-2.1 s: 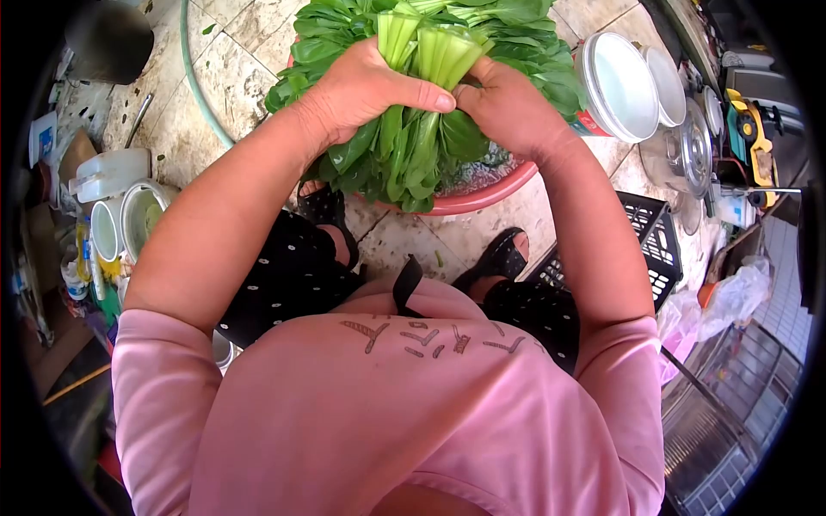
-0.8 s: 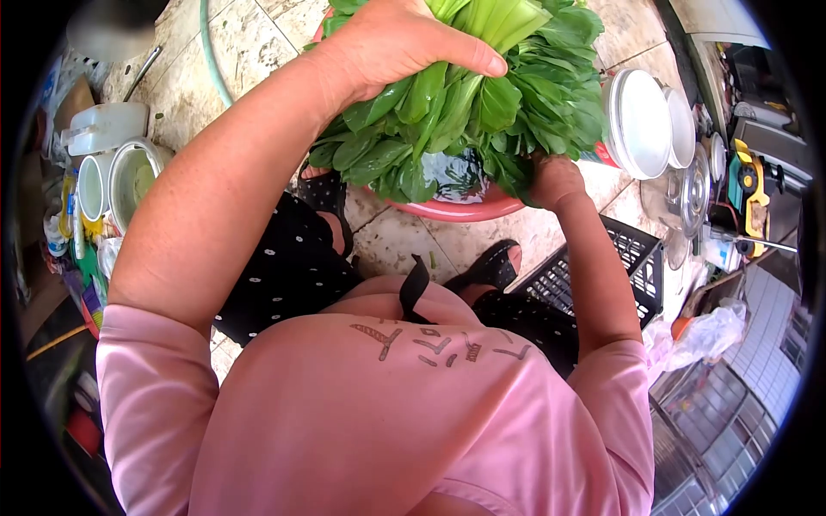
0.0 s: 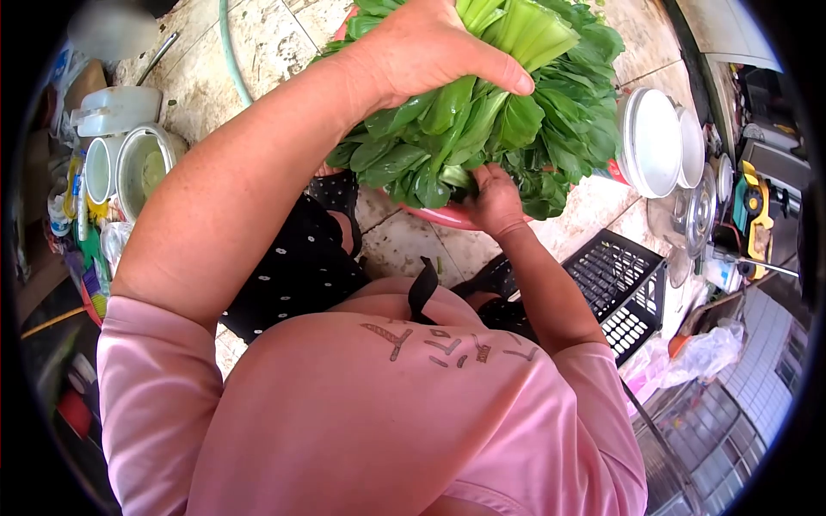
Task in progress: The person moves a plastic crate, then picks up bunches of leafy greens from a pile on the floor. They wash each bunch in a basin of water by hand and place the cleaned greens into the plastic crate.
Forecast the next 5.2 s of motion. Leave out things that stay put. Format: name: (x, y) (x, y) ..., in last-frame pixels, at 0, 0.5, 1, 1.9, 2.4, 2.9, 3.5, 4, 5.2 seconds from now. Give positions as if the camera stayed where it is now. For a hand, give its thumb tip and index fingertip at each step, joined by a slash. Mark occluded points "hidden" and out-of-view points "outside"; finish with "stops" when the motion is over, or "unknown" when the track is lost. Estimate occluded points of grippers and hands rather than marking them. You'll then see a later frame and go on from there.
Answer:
bunch of bok choy: (471, 93) (459, 94) (495, 110) (522, 145) (579, 180) (695, 289) (584, 344) (548, 326) hidden
left hand: (539, 83)/(546, 31) (520, 95)/(530, 46) (509, 129)/(510, 61) (549, 158)/(539, 101) (577, 239)/(589, 149) (674, 331)/(719, 255) (553, 168)/(557, 118) (531, 193)/(532, 144) (465, 89)/(469, 63)
right hand: (469, 195)/(469, 169) (472, 188)/(479, 178) (526, 138)/(527, 126) (493, 173)/(540, 116) (541, 192)/(593, 145) (678, 296)/(719, 284) (585, 347)/(609, 329) (549, 322)/(565, 300) (491, 199)/(501, 183)

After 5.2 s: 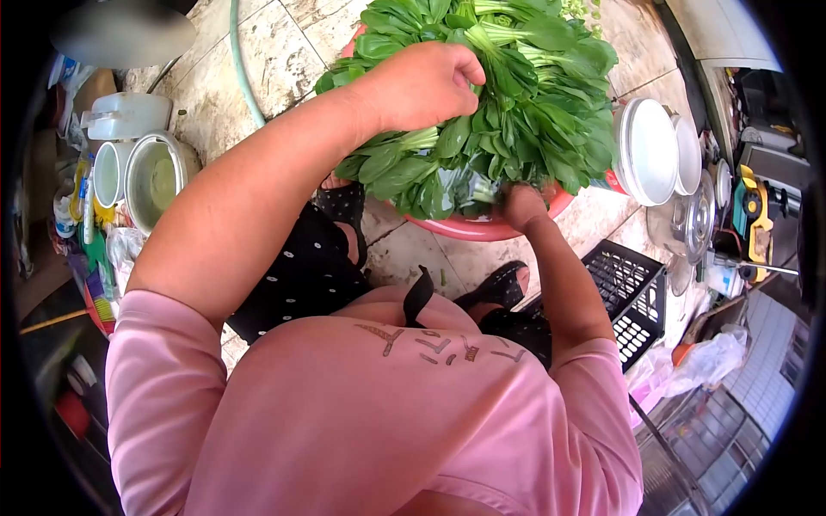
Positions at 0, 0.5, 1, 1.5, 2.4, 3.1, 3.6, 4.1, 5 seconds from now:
bunch of bok choy: (478, 193) (477, 129) (453, 82) (457, 86) (473, 136) (450, 71) (455, 75) (450, 73) (455, 104)
left hand: (468, 104)/(470, 79) (509, 111)/(478, 114) (498, 35)/(482, 60) (506, 50)/(486, 67) (493, 133)/(495, 109) (494, 52)/(499, 29) (501, 69)/(514, 41) (492, 70)/(503, 47) (489, 91)/(479, 68)
right hand: (493, 211)/(502, 195) (478, 143)/(478, 117) (423, 167)/(440, 172) (475, 201)/(483, 192) (498, 154)/(491, 119) (420, 180)/(438, 180) (470, 198)/(483, 175) (467, 201)/(474, 187) (456, 124)/(463, 118)

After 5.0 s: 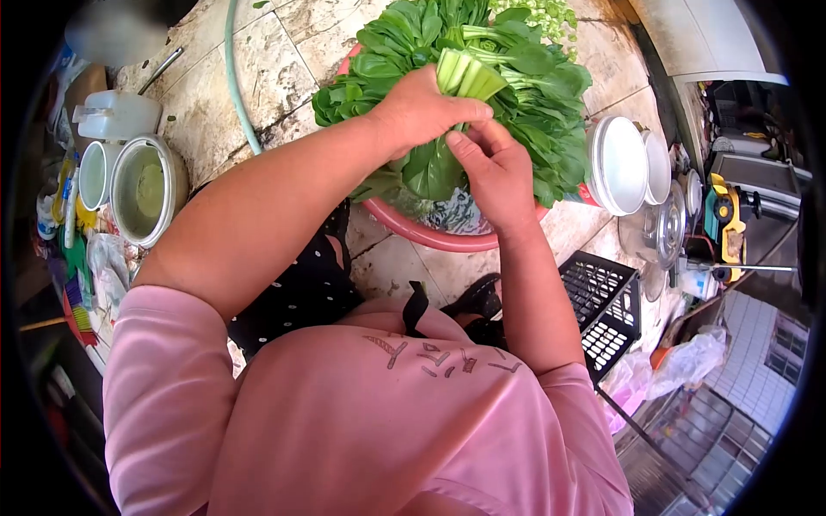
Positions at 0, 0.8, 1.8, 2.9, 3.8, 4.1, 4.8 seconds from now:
bunch of bok choy: (449, 123) (451, 88) (446, 107) (448, 115) (446, 100) (439, 98) (467, 142)
left hand: (479, 112)/(470, 91) (490, 56)/(488, 44) (490, 105)/(480, 83) (488, 110)/(479, 81) (487, 98)/(481, 71) (481, 98)/(475, 61) (492, 146)/(490, 102)
right hand: (451, 140)/(456, 135) (445, 197)/(435, 200) (449, 221)/(456, 202) (466, 193)/(464, 179) (444, 198)/(450, 199) (449, 212)/(458, 206) (485, 160)/(498, 156)

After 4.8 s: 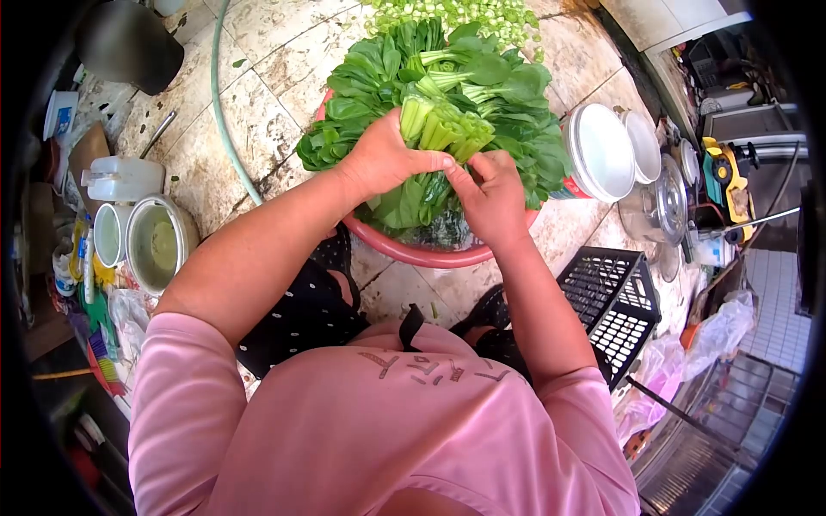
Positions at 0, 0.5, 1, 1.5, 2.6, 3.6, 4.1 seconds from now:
bunch of bok choy: (429, 161) (443, 163) (484, 155) (660, 274) (561, 320) hidden hidden
left hand: (449, 160)/(442, 120) (468, 171)/(444, 121) (483, 190)/(461, 119) (460, 187)/(472, 143) (466, 238)/(470, 210) (411, 140)/(417, 118) (391, 146)/(400, 123)
right hand: (449, 174)/(462, 168) (416, 181)/(451, 138) (460, 173)/(501, 129) (650, 290)/(682, 268) (564, 326)/(581, 304) (406, 187)/(427, 152) (457, 238)/(448, 213)

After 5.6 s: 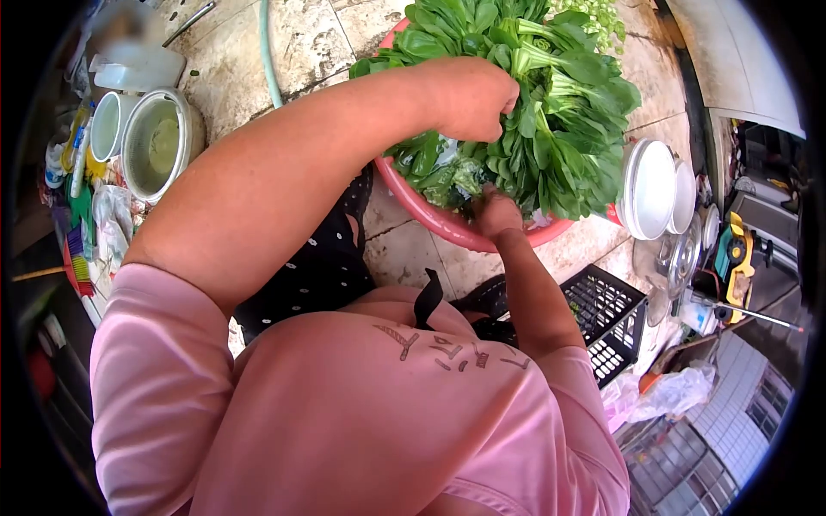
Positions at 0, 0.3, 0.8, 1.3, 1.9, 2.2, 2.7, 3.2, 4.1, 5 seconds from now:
bunch of bok choy: (458, 181) (504, 164) (505, 88) (495, 82) (456, 141) (486, 139) (490, 86) (492, 94) (484, 100) (487, 110)
left hand: (487, 131)/(499, 108) (501, 186)/(468, 138) (557, 80)/(514, 59) (546, 81)/(511, 61) (469, 163)/(465, 139) (509, 166)/(507, 139) (517, 96)/(515, 72) (521, 102)/(518, 75) (516, 113)/(514, 84) (519, 121)/(508, 93)
right hand: (475, 202)/(485, 195) (499, 175)/(504, 160) (459, 157)/(462, 163) (453, 189)/(465, 183) (461, 175)/(469, 169) (489, 161)/(503, 139) (516, 166)/(552, 133) (541, 201)/(568, 162) (466, 201)/(476, 180) (471, 194)/(481, 183)

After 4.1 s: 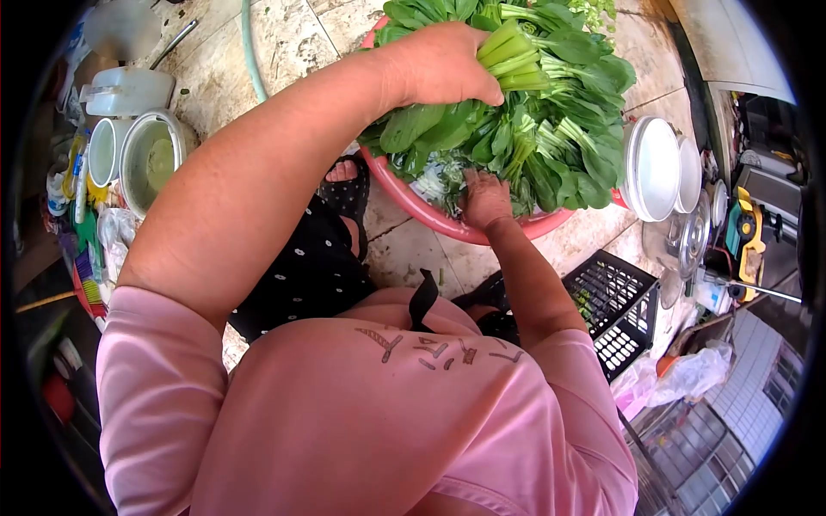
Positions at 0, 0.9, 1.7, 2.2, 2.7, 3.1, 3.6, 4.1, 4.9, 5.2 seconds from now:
bunch of bok choy: (465, 90) (469, 100) (481, 123) (478, 82) (468, 110) (500, 132) (482, 86) (486, 88) (485, 96) (468, 92)
small head of bok choy: hidden hidden hidden hidden hidden hidden (525, 151) (519, 173) (467, 186) (482, 175)
left hand: (498, 101)/(496, 70) (503, 108)/(490, 80) (518, 134)/(518, 95) (517, 85)/(516, 59) (495, 125)/(492, 98) (525, 153)/(536, 122) (520, 92)/(524, 64) (525, 94)/(529, 64) (518, 108)/(521, 68) (496, 101)/(498, 58)
right hand: (464, 195)/(473, 172) (468, 187)/(478, 175) (545, 111)/(522, 106) (437, 195)/(447, 178) (483, 170)/(489, 156) (540, 141)/(538, 115) (518, 160)/(521, 153) (517, 168)/(533, 168) (464, 190)/(463, 176) (481, 184)/(497, 173)

